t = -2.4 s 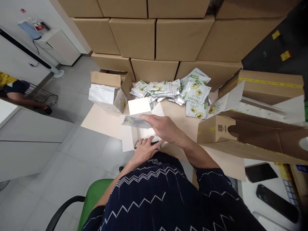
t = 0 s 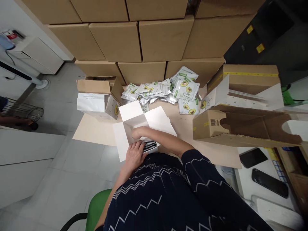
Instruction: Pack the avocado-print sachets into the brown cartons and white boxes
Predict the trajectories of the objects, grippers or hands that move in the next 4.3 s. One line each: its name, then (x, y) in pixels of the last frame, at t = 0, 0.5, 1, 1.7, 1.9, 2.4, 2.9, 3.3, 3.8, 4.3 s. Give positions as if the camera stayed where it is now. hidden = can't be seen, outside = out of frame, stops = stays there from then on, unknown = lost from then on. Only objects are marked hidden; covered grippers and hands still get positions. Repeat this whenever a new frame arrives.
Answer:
avocado-print sachet: (186, 89) (186, 89) (181, 94) (133, 128) (138, 139) (146, 141) (147, 143) (147, 143) (143, 142) (143, 142)

